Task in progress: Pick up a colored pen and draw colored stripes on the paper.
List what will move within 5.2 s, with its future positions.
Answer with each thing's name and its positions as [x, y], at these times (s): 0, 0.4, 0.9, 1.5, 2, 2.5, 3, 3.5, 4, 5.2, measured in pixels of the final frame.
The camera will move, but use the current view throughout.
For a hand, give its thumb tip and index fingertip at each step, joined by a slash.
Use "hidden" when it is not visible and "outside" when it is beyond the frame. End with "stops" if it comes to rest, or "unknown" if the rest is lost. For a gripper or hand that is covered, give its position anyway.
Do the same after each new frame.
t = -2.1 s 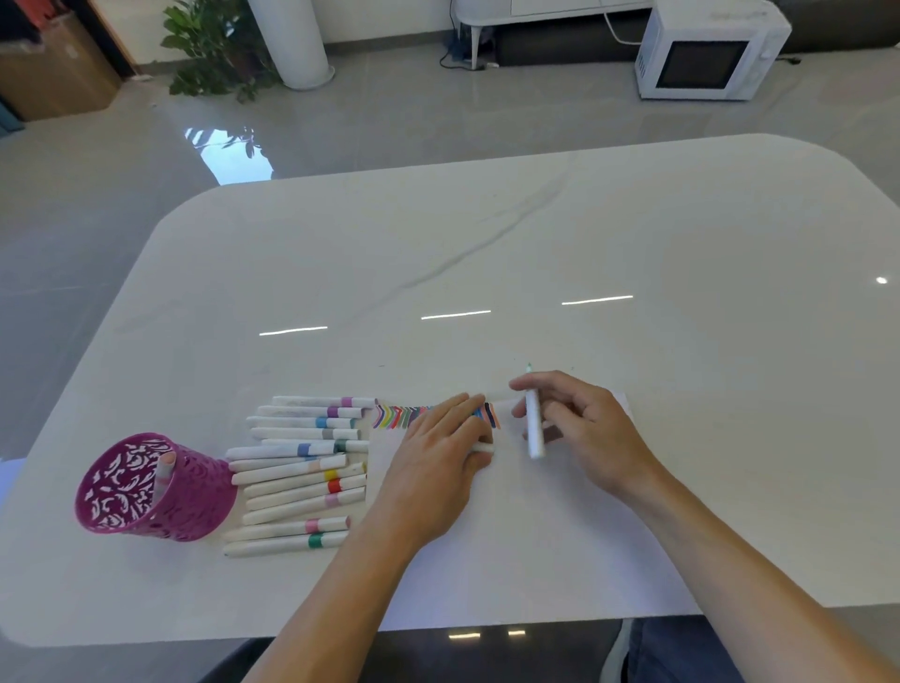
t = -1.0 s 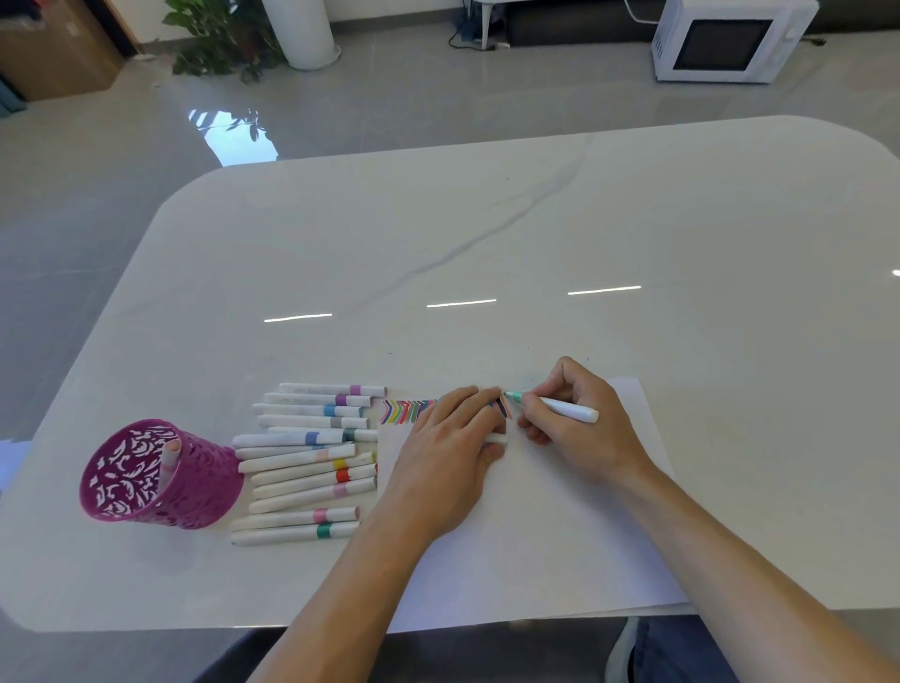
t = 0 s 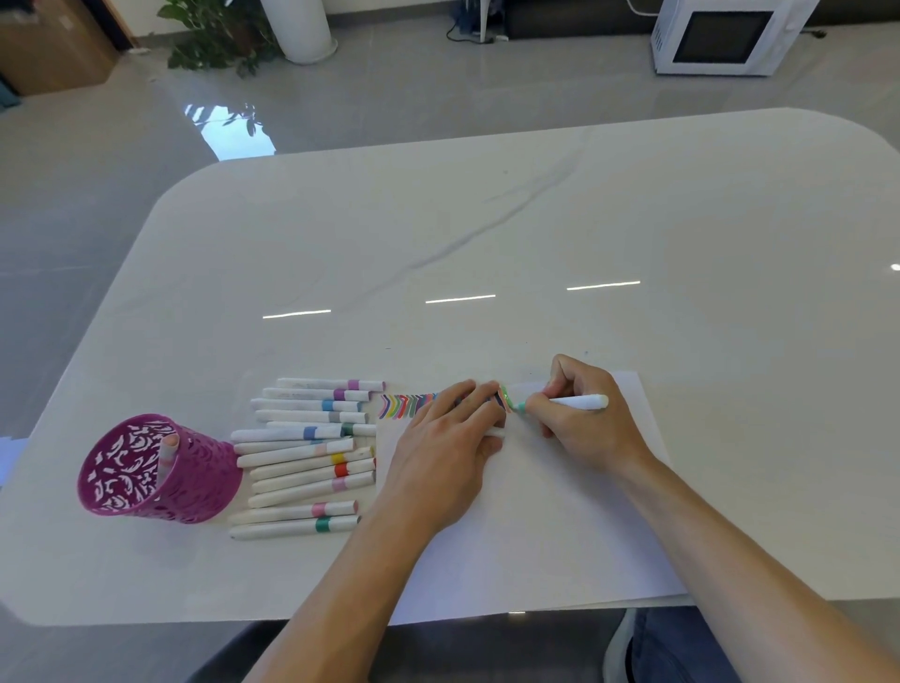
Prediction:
white marker with light green band: [565, 403] [583, 389] [573, 353] [568, 368] [547, 374] [541, 383] [363, 374] [145, 369] [175, 429] [168, 453]
white marker cap with light green end: [495, 431] [491, 430] [471, 384] [481, 393] [484, 396] [479, 399] [351, 340] [141, 364] hidden hidden
left hand: [494, 435]/[500, 419] [493, 435]/[496, 421] [472, 386]/[478, 381] [475, 399]/[490, 390] [477, 400]/[496, 394] [474, 399]/[490, 389] [365, 352]/[367, 339] [130, 377]/[134, 335] [134, 441]/[165, 415] [363, 511]/[357, 490]
right hand: [532, 404]/[559, 402] [554, 385]/[575, 388] [562, 347]/[543, 355] [558, 356]/[553, 372] [534, 368]/[531, 382] [533, 375]/[522, 387] [521, 392]/[529, 391] [494, 437]/[502, 414] [495, 432]/[504, 402] [500, 438]/[505, 407]

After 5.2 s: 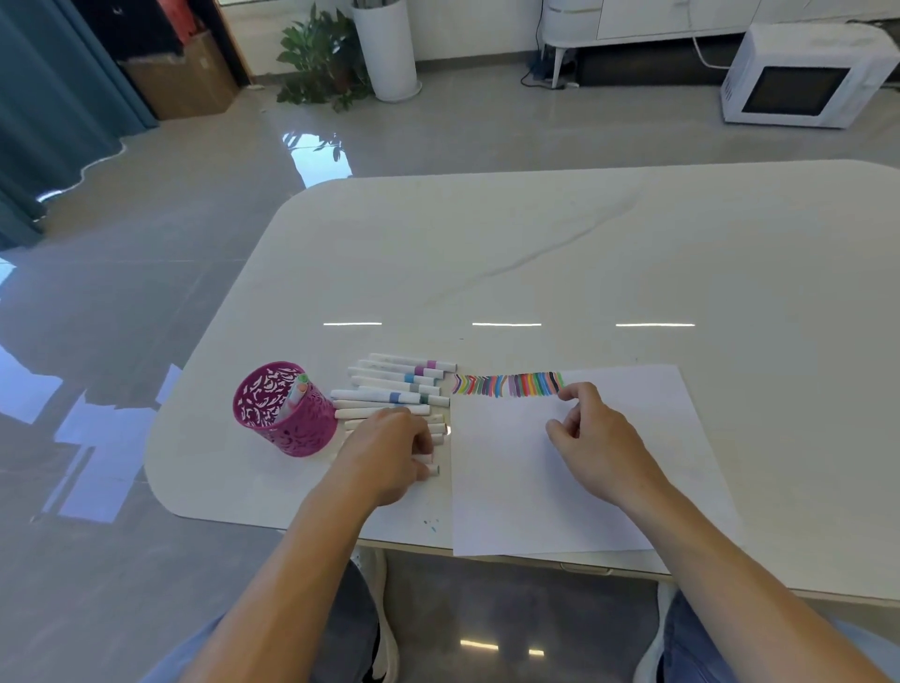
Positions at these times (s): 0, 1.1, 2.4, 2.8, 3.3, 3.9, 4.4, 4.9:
white marker with pink band: hidden [460, 388] [588, 415] [621, 395] [610, 388] [616, 387] [605, 392] [606, 393]
white marker cap with pink end: hidden hidden [555, 408] [537, 386] [552, 419] stops
left hand: [435, 462]/[431, 445] [482, 386]/[496, 374] [546, 404]/[562, 416] [531, 388]/[541, 397] [559, 420]/[561, 412] stops
right hand: [554, 419]/[560, 395] [547, 422]/[552, 404] [564, 409]/[598, 432] [590, 387]/[638, 422] [613, 372]/[583, 368] [583, 377]/[599, 382] [576, 382]/[594, 392] [577, 384]/[596, 397]

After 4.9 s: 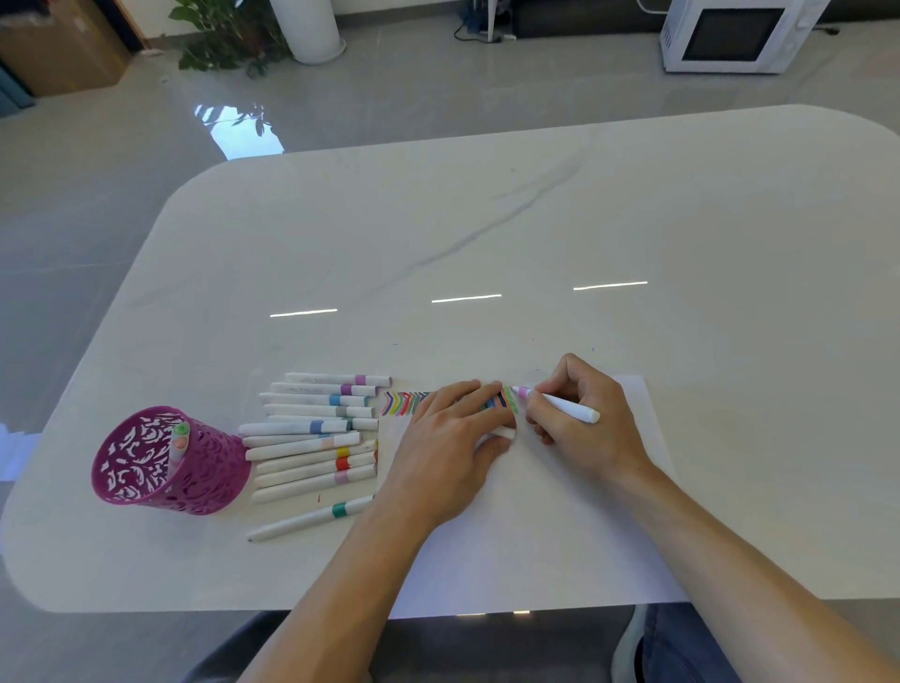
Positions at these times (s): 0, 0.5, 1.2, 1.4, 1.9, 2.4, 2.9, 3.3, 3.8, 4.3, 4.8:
white marker with pink band: [560, 404] [554, 400] [560, 406] [562, 407] [569, 407] [579, 393] [587, 369] [577, 372] [591, 364] [556, 375] [552, 385]
white marker cap with pink end: [503, 432] [505, 434] [504, 434] [503, 436] [503, 434] [501, 435] [492, 424] [496, 400] [501, 401] [490, 399] [489, 406]
left hand: [505, 434]/[515, 423] [505, 437]/[512, 424] [505, 434]/[508, 428] [505, 433]/[509, 426] [505, 432]/[507, 427] [502, 435]/[506, 428] [498, 428]/[503, 415] [495, 401]/[509, 400] [501, 402]/[514, 398] [490, 399]/[511, 401] [487, 406]/[506, 394]
right hand: [528, 392]/[550, 404] [522, 392]/[543, 401] [522, 394]/[546, 404] [524, 399]/[549, 406] [529, 401]/[561, 408] [543, 387]/[570, 395] [567, 361]/[543, 381] [557, 365]/[540, 388] [569, 356]/[555, 383] [539, 369]/[533, 390] [535, 378]/[526, 395]

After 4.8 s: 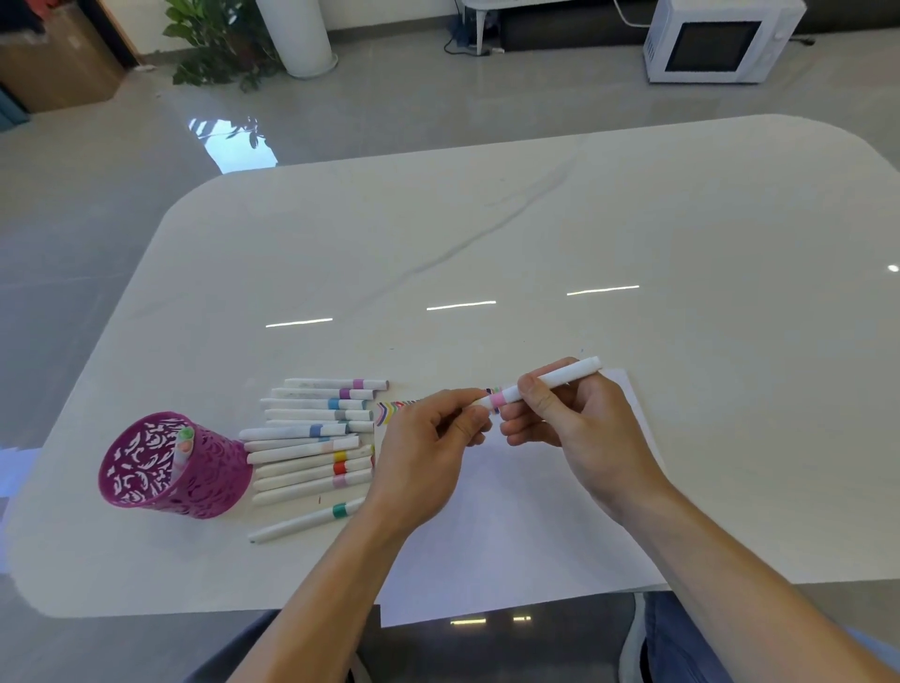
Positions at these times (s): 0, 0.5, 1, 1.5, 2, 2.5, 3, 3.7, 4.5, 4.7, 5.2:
white marker with pink band: [541, 383] [465, 377] [233, 352] [168, 389] [174, 408] [180, 425] [185, 441] stops
white marker with teal band: [309, 520] [309, 520] [309, 520] [309, 520] [309, 520] [309, 520] [333, 491] [368, 449] [494, 426] [514, 434] [537, 435]
white marker cap with pink end: [482, 404] [427, 372] [234, 345] hidden hidden hidden hidden hidden hidden hidden hidden
white marker cap with teal end: hidden hidden hidden hidden hidden hidden hidden [383, 438] [461, 420] [484, 430] [505, 428]
left hand: [481, 405]/[498, 392] [438, 378]/[442, 369] [221, 358]/[222, 319] [161, 386]/[176, 368] [179, 422]/[186, 419] [288, 409]/[285, 379] [363, 487]/[364, 474] [385, 440]/[385, 441] [459, 416]/[467, 413] [481, 427]/[494, 420] [470, 430]/[506, 424]
right hand: [526, 377]/[518, 393] [510, 389]/[497, 416] [489, 424]/[487, 435] [487, 432]/[485, 441] [483, 436]/[483, 448] [482, 435]/[483, 445] [487, 434]/[487, 444] [489, 435]/[485, 445] [479, 427]/[483, 436] [491, 435]/[507, 445] [508, 434]/[551, 449]

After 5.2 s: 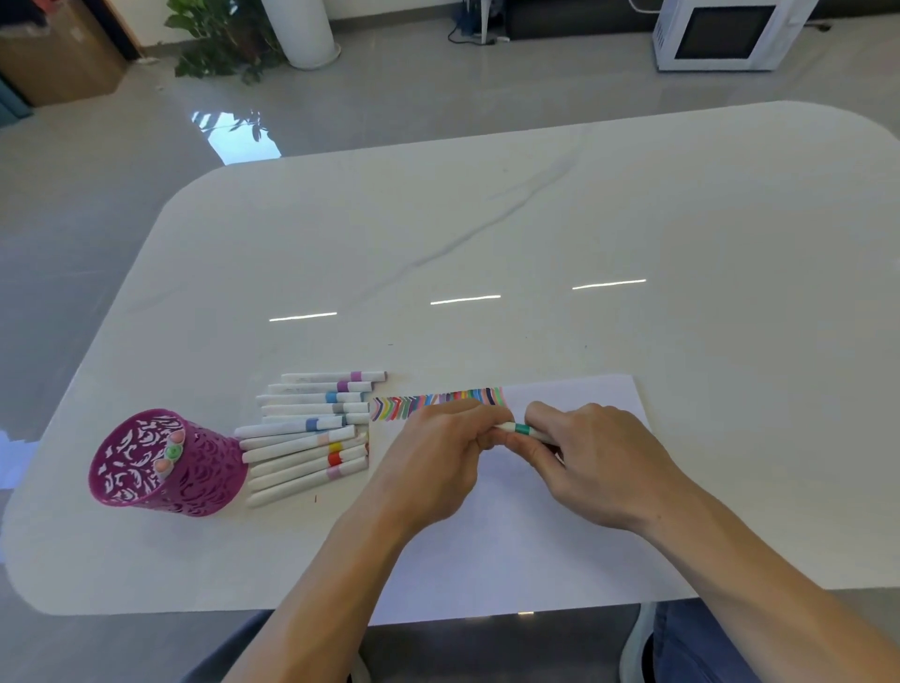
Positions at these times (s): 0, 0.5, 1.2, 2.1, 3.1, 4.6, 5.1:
white marker with teal band: [537, 435] [543, 399] [545, 402] [555, 398] [563, 402] [552, 353] [535, 360]
white marker cap with teal end: [505, 427] [470, 406] [497, 431] [498, 431] [499, 433] [477, 388] [477, 389]
left hand: [468, 429]/[506, 423] [468, 409]/[480, 396] [502, 434]/[510, 420] [497, 434]/[504, 423] [498, 435]/[505, 422] [478, 395]/[495, 388] [468, 389]/[495, 392]
right hand: [507, 433]/[552, 449] [549, 395]/[558, 429] [513, 395]/[523, 382] [525, 389]/[544, 398] [529, 403]/[554, 402] [534, 350]/[533, 366] [520, 359]/[518, 374]

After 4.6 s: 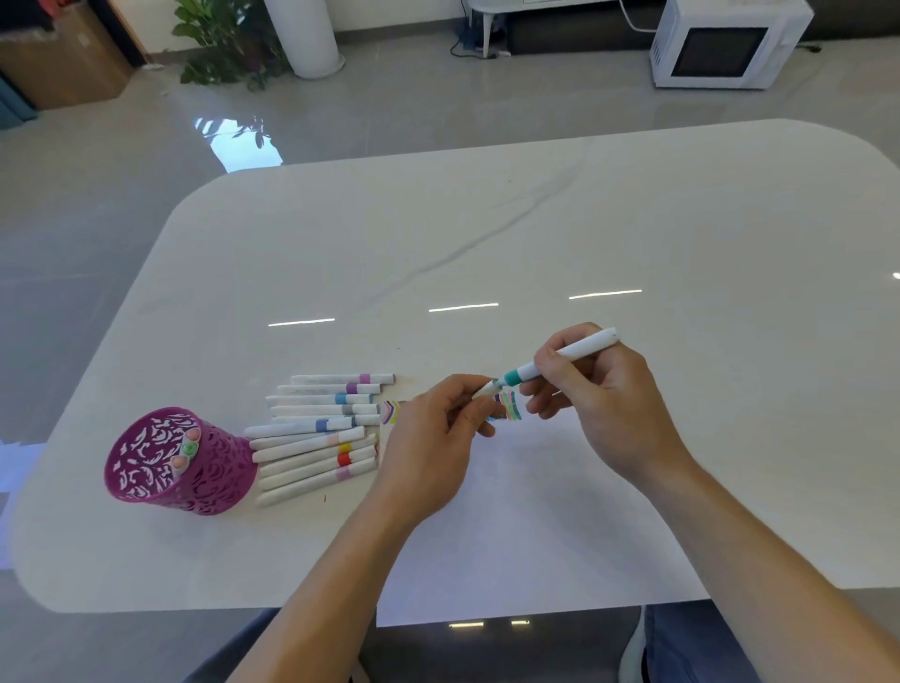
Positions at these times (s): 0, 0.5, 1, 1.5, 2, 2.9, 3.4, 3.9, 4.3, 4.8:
white marker with teal band: [561, 356] [544, 363] [540, 372] [536, 365] [371, 381] [142, 364] [168, 400] [189, 429] stops
white marker with lilac band: [316, 483] [316, 483] [316, 483] [316, 483] [316, 483] [316, 483] [316, 483] [316, 483] [352, 476] [356, 438]
white marker cap with teal end: [487, 390] [486, 391] [487, 403] [488, 398] [342, 354] [144, 355] hidden hidden hidden hidden
left hand: [487, 397]/[503, 390] [477, 391]/[504, 394] [479, 407]/[506, 418] [478, 403]/[494, 403] [349, 360]/[352, 350] [139, 370]/[143, 332] [176, 411]/[188, 411] [319, 419]/[320, 398] [356, 467]/[360, 460] [364, 431]/[363, 433]
right hand: [542, 354]/[542, 369] [529, 362]/[527, 376] [525, 370]/[522, 387] [524, 360]/[516, 379] [500, 392]/[502, 400] [484, 421]/[487, 430] [485, 430]/[487, 435] stops

